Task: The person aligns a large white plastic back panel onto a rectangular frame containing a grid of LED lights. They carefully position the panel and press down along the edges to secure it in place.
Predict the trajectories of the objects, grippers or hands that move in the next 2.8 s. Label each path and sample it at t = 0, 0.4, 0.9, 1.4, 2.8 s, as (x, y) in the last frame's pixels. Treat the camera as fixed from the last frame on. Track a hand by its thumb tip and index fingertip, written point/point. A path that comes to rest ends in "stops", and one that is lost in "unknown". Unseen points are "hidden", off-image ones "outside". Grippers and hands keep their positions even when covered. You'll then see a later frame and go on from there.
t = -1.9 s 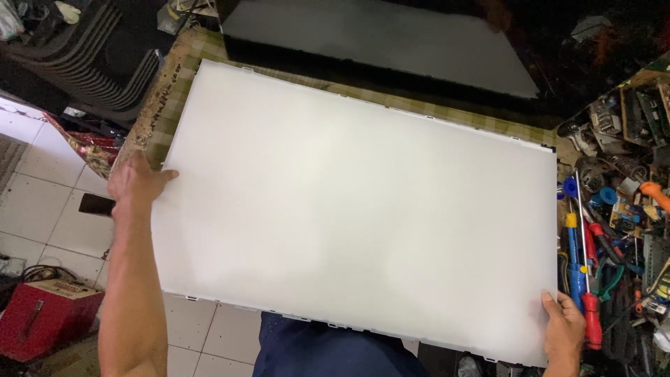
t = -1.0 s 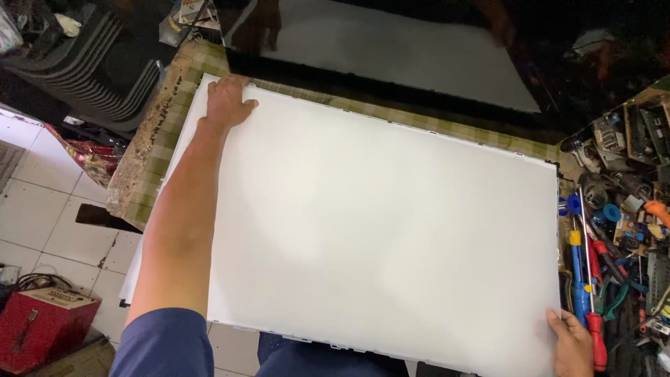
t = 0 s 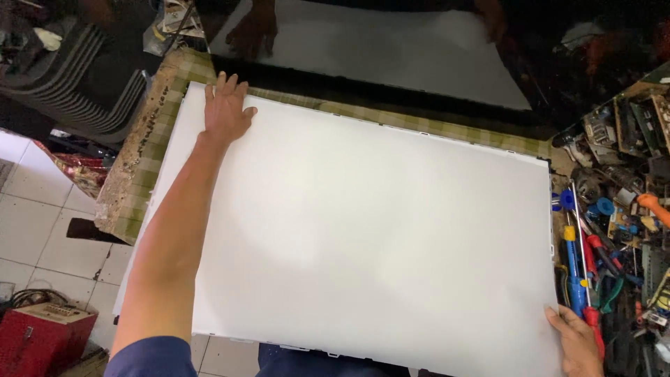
left hand: (257, 107)/(248, 84) (343, 137)/(341, 116) (342, 137)/(339, 117) (342, 136)/(339, 116) (425, 166)/(421, 140)
right hand: (549, 307)/(549, 306) (550, 307)/(552, 303) (576, 319)/(588, 307) (571, 307)/(578, 296) (556, 324)/(558, 315)

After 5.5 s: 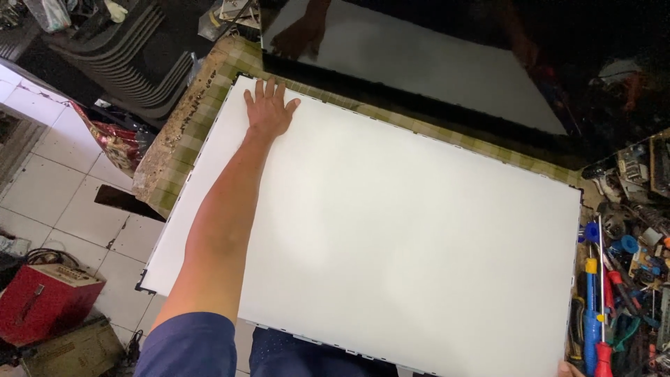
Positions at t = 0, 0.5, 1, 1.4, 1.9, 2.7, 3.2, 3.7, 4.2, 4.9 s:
large white plastic panel: (379, 225) (376, 225) (377, 226) (376, 225) (366, 228) (365, 227) (370, 224) (397, 221) (416, 222) (452, 249)
left hand: (299, 98)/(283, 85) (299, 105)/(274, 76) (308, 104)/(284, 83) (307, 105)/(281, 82) (380, 133)/(367, 109) (468, 169)/(461, 140) (522, 191)/(520, 161) (554, 199)/(547, 169) (525, 346)/(528, 315) (422, 371)/(435, 343)

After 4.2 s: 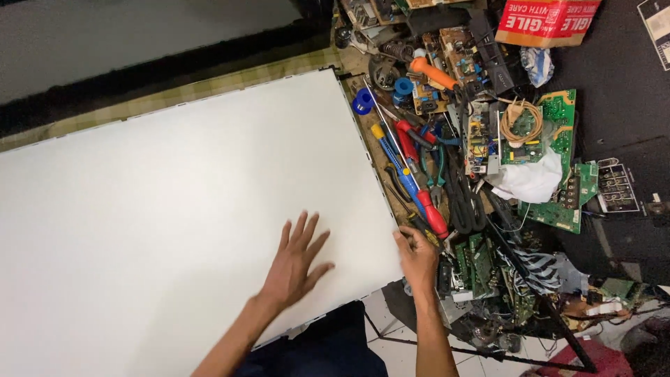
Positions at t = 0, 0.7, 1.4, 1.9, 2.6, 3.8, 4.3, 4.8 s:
large white plastic panel: (157, 232) (218, 229) (222, 285) (218, 291) (207, 293) (203, 278) (153, 310) (153, 312)
left hand: (334, 264)/(329, 232) (279, 344)/(272, 314) (281, 365)/(277, 334) (282, 365)/(278, 335) (280, 365)/(276, 333) outside/(236, 367) outside outside
right hand: (397, 235)/(399, 231) (403, 246)/(402, 235) (404, 274)/(410, 260) (370, 310)/(367, 308) (367, 313)/(363, 313) (385, 310)/(390, 301) (305, 346)/(308, 338) (254, 375)/(242, 370)

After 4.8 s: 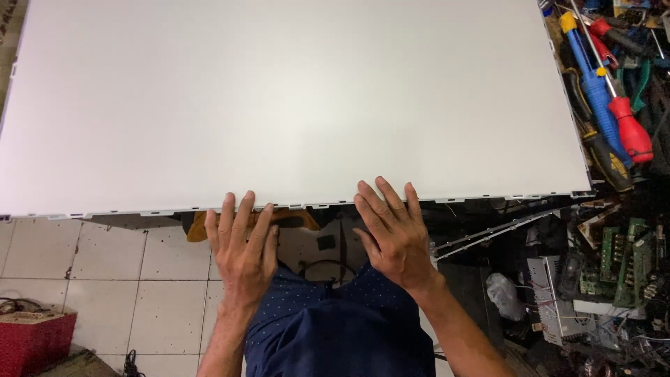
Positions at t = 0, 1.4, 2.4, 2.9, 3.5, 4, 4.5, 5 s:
large white plastic panel: (283, 73) (277, 70) (318, 63) (330, 61) (332, 63) (330, 64) (284, 69) (269, 76)
left hand: (275, 225)/(272, 205) (205, 223)/(189, 208) (199, 226)/(178, 212) (195, 225)/(173, 209) (189, 225)/(169, 213) (206, 224)/(187, 207) (210, 221)/(195, 208) (146, 225)/(131, 210)
right hand: (352, 226)/(351, 197) (452, 224)/(482, 192) (584, 181)/(577, 190) (563, 189)/(598, 174) (524, 206)/(517, 185) (493, 214)/(485, 192) (411, 225)/(423, 196) (402, 225)/(408, 201)

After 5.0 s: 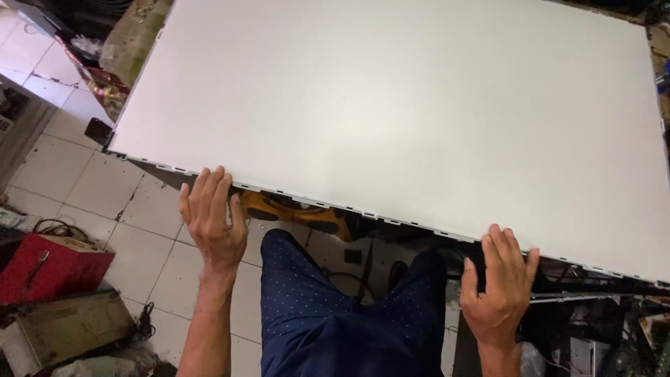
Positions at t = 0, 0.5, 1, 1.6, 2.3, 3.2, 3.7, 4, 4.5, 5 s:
large white plastic panel: (387, 89) (392, 85) (375, 81) (376, 79) (383, 87) (391, 85) (439, 82) (433, 85) (440, 89) (444, 87)
left hand: (235, 194)/(230, 176) (207, 187)/(203, 170) (160, 175)/(145, 157) (138, 164)/(122, 147) (329, 229)/(316, 199) (323, 224)/(321, 195) (270, 191)/(263, 159) (321, 226)/(309, 194) (325, 224)/(318, 203) (316, 221)/(306, 199)
right hand: (470, 261)/(485, 239) (469, 258)/(485, 238) (469, 261)/(487, 237) (469, 261)/(486, 239) (417, 256)/(439, 227) (435, 270)/(470, 226) (590, 282)/(652, 263) (500, 270)/(563, 245) (459, 268)/(499, 236) (651, 305)/outside

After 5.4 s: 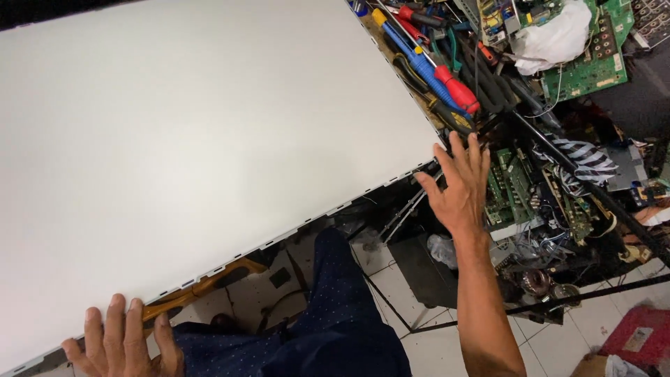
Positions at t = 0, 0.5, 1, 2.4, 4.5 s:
large white plastic panel: (165, 126) (160, 131) (165, 122) (116, 161) (130, 157)
left hand: (162, 318)/(136, 301) (159, 313)/(140, 304) (160, 312)/(140, 302) outside unknown
right hand: (417, 175)/(432, 146) (379, 204)/(401, 162) (393, 196)/(414, 157) (339, 244)/(339, 204) (121, 30)/outside

